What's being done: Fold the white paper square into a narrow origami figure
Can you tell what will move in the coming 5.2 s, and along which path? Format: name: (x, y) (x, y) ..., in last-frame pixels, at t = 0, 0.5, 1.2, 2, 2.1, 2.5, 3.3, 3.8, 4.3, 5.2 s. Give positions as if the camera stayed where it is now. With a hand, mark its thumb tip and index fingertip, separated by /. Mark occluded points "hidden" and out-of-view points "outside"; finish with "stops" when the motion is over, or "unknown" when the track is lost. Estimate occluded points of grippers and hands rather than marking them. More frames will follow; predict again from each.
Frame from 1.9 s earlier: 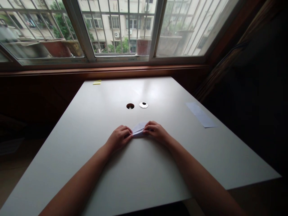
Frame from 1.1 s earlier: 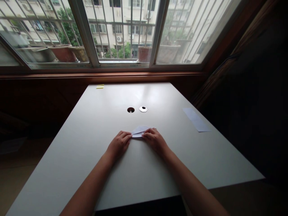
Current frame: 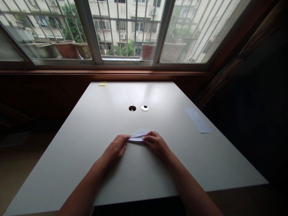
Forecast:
folded white origami paper: (140, 136) (140, 136) (142, 130) (144, 128) (144, 129) (144, 128) (144, 130) (144, 129) (144, 127) (140, 129)
left hand: (126, 144)/(131, 138) (126, 144)/(130, 140) (137, 137)/(136, 138) (137, 142)/(142, 142) (138, 142)/(141, 143) (137, 141)/(142, 141) (137, 142)/(143, 141) (136, 142)/(145, 140) (136, 139)/(142, 137) (134, 133)/(134, 134)
right hand: (145, 141)/(143, 141) (145, 142)/(143, 141) (145, 131)/(145, 132) (146, 127)/(147, 128) (146, 127)/(147, 128) (146, 129)/(147, 130) (146, 129)/(147, 130) (145, 128)/(147, 129) (145, 127)/(147, 128) (144, 130)/(145, 131)

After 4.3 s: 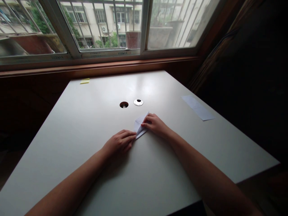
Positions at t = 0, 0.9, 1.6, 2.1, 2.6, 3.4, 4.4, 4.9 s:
left hand: (131, 143)/(139, 138) (129, 135)/(129, 136) (133, 143)/(137, 143) (133, 150)/(141, 149) (132, 147)/(142, 143) (133, 147)/(143, 143) (132, 148)/(143, 146) (134, 149)/(144, 147)

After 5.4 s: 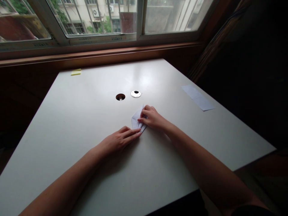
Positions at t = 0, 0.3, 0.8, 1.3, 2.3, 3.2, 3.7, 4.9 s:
folded white origami paper: (138, 122) (137, 121) (133, 118) (132, 118) (136, 125) (135, 123) (132, 119) (131, 118)
left hand: (130, 140)/(142, 135) (130, 140)/(142, 132) (131, 137)/(140, 129) (131, 137)/(139, 131) (131, 135)/(137, 127) (132, 136)/(138, 129) (129, 133)/(135, 126) (129, 133)/(134, 125)
right hand: (139, 120)/(141, 119) (138, 118)/(140, 117) (138, 117)/(140, 115) (137, 118)/(137, 117) (138, 123)/(138, 123) (136, 122)/(139, 121) (135, 119)/(136, 118) (137, 114)/(139, 115)

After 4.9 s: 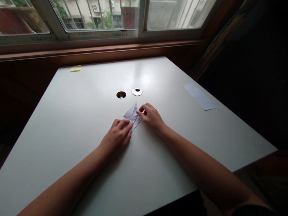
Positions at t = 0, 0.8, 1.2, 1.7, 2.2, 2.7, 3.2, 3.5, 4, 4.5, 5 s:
left hand: (131, 132)/(135, 124) (129, 134)/(138, 132) (130, 137)/(141, 134) (130, 138)/(141, 137) (132, 139)/(142, 139) (131, 140)/(142, 140) (130, 140)/(142, 139) (130, 139)/(141, 138) (130, 140)/(141, 141) (131, 141)/(141, 141) (131, 142)/(141, 142)
right hand: (138, 112)/(140, 114) (135, 118)/(137, 116) (135, 120)/(136, 118) (135, 121)/(135, 118) (135, 120)/(135, 117) (135, 120)/(135, 117) (138, 125)/(134, 118) (141, 132)/(134, 118) (139, 133)/(134, 118) (136, 129)/(135, 118) (134, 129)/(134, 117)

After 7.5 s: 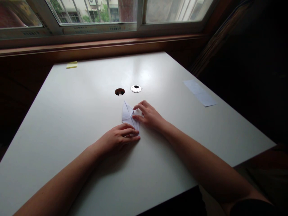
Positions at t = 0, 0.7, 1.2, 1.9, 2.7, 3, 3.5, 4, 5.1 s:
folded white origami paper: (130, 118) (136, 120) (136, 120) (132, 116) (133, 116) (133, 116) (130, 115) (131, 119) (127, 118)
left hand: (132, 141)/(142, 139) (131, 137)/(142, 134) (132, 138)/(142, 131) (130, 134)/(139, 126) (130, 135)/(139, 127) (130, 135)/(139, 126) (129, 136)/(139, 126) (130, 135)/(140, 128) (128, 129)/(134, 119)
right hand: (134, 116)/(134, 110) (138, 118)/(138, 116) (138, 117)/(139, 115) (135, 116)/(140, 114) (139, 106)/(143, 108) (140, 104)/(143, 106) (137, 112)/(137, 111) (136, 115)/(134, 114) (135, 124)/(139, 119)

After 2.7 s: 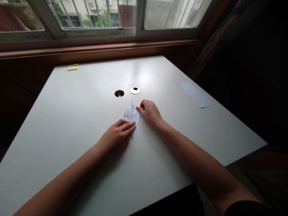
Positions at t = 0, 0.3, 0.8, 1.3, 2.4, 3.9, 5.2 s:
folded white origami paper: (132, 116) (132, 116) (130, 116) (130, 119) (126, 118) (126, 119) (125, 120)
left hand: (129, 135)/(138, 127) (129, 135)/(137, 126) (129, 135)/(137, 126) (129, 134)/(138, 128) (127, 129)/(133, 119) (128, 130)/(134, 122) (128, 128)/(130, 120)
right hand: (138, 107)/(141, 109) (139, 105)/(142, 107) (135, 113)/(135, 112) (135, 116)/(133, 114) (134, 124)/(138, 119) (135, 124)/(140, 121) (138, 129)/(135, 122)

